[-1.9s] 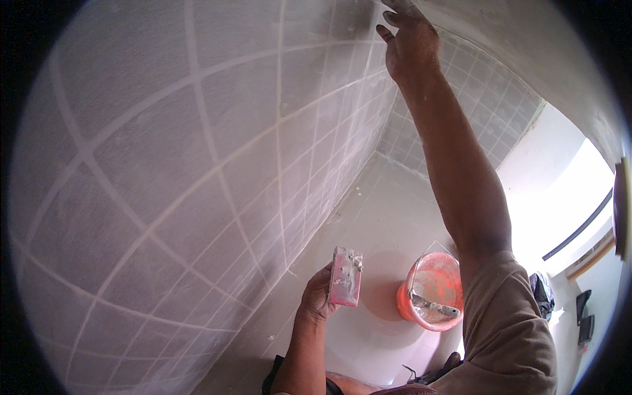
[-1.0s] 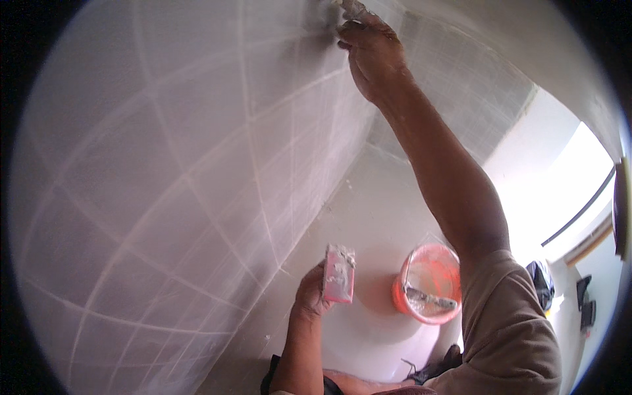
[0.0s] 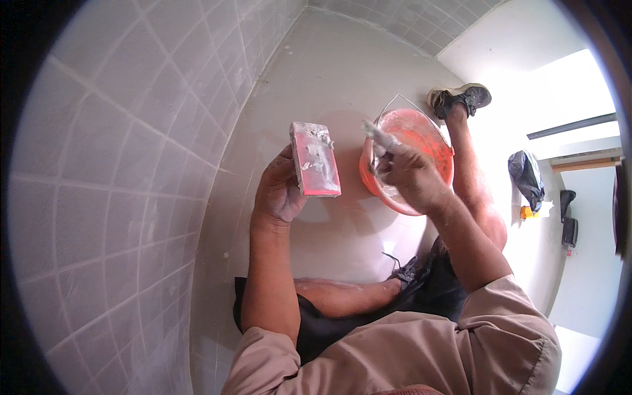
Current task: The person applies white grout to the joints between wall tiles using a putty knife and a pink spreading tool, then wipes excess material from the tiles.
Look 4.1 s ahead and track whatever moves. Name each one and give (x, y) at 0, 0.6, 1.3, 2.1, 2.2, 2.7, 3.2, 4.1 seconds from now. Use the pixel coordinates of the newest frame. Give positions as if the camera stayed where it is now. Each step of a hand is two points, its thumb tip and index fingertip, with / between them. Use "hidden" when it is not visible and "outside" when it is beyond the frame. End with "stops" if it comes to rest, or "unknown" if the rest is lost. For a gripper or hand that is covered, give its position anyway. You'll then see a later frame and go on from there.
pink rectangular grout spreader: (315, 159) (305, 150) (292, 145) stops
left hand: (293, 158)/(311, 139) (279, 151)/(301, 130) (273, 154)/(284, 131) (277, 152)/(288, 128) stops
right hand: (382, 180)/(364, 132) (356, 154)/(334, 127) unknown

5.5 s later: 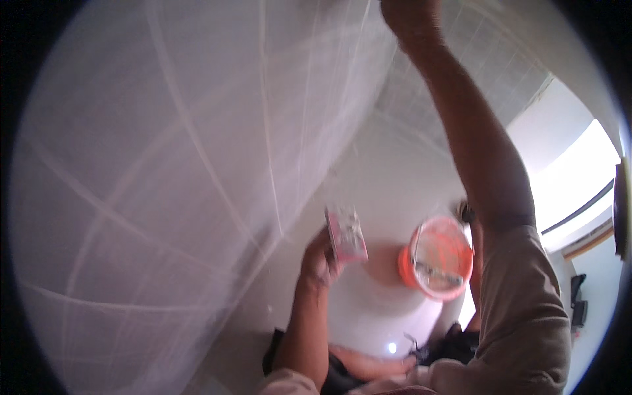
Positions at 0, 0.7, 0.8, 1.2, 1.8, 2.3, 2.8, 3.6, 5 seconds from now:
right hand: outside (382, 224)/(364, 220) (384, 226)/(365, 222) (390, 238)/(368, 231) (404, 199)/(388, 183) outside outside outside outside

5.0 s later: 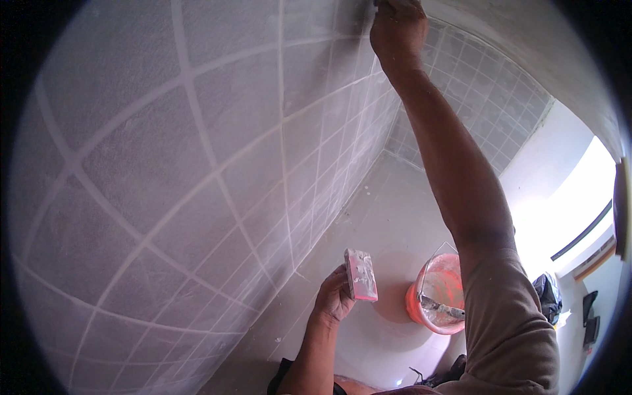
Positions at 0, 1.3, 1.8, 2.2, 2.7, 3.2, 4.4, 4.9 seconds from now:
left hand: (347, 270)/(355, 262) (346, 271)/(354, 261) (347, 271)/(356, 260) (347, 271)/(356, 262) (346, 271)/(355, 261) (347, 270)/(356, 256) (345, 274)/(354, 263) (335, 264)/(348, 256)
right hand: outside (375, 2)/outside outside outside outside (396, 204)/(386, 170) outside (402, 129)/(392, 113)

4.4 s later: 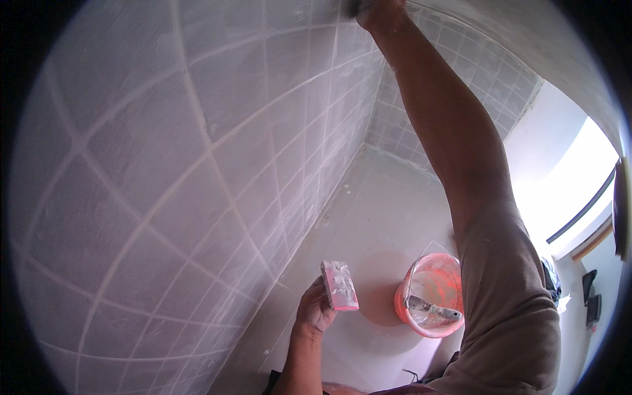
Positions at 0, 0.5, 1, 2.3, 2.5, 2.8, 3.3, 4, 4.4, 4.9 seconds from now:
pink rectangular grout spreader: (340, 285) (335, 283) (339, 292) (310, 284) (310, 282) (307, 285) (318, 282) (313, 285) (318, 283) (319, 282)
left hand: (324, 283)/(333, 271) (314, 273)/(326, 264) (327, 287)/(338, 272) (294, 284)/(300, 273) (298, 282)/(299, 269) (286, 282)/(294, 270) (303, 282)/(306, 270) (298, 283)/(301, 271) (304, 281)/(307, 270) (300, 278)/(307, 268)
right hand: outside (370, 127)/(359, 110) (374, 279)/(352, 278) (349, 251)/(353, 261) (391, 67)/(381, 68) outside outside outside outside outside

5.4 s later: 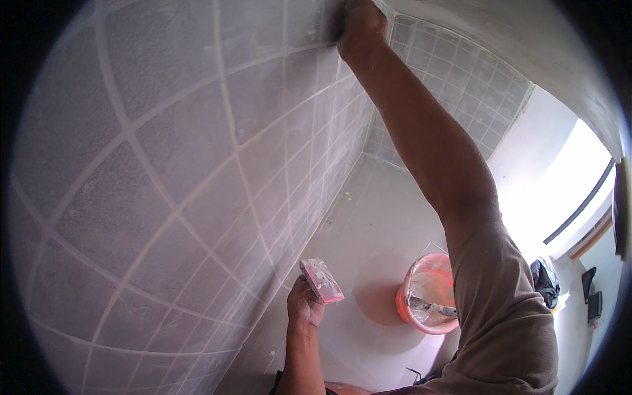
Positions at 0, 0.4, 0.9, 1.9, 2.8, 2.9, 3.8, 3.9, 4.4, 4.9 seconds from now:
pink rectangular grout spreader: (322, 280) (320, 280) (328, 273) (387, 290) (414, 299) (410, 303) outside outside hidden hidden
grout-covered metal putty knife: (433, 307) (433, 307) (433, 307) (435, 294) (475, 318) (472, 314) outside outside outside outside
left hand: (303, 277)/(310, 266) (307, 278)/(309, 267) (315, 274)/(316, 255) (376, 290)/(372, 274) (414, 303)/(412, 290) (407, 302)/(409, 301) outside outside outside outside
right hand: outside (329, 21)/outside (367, 116)/(366, 111) (438, 305)/(441, 301) (482, 329)/(478, 326) (478, 328)/(476, 323) outside/(314, 387) outside outside outside

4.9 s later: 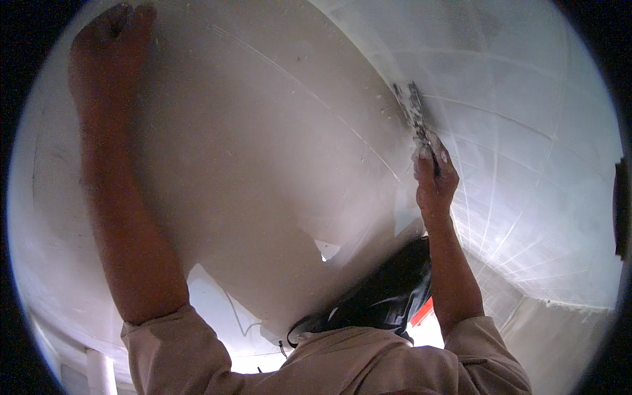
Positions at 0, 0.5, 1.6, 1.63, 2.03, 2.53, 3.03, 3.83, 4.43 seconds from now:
grout-covered metal putty knife: (417, 122) (409, 104) (382, 45) (376, 41) (369, 36) (329, 4) outside outside outside
left hand: (147, 7)/(129, 12) (140, 2)/(118, 37) (127, 2)/(112, 37) (123, 4)/(108, 39) (109, 12)/(97, 46) unknown
right hand: (424, 152)/(425, 136) (412, 135)/(414, 120) (396, 86)/(397, 68) (393, 85)/(393, 67) (379, 76)/(380, 62) (350, 44)/(351, 37) (323, 14)/(330, 5) outside outside

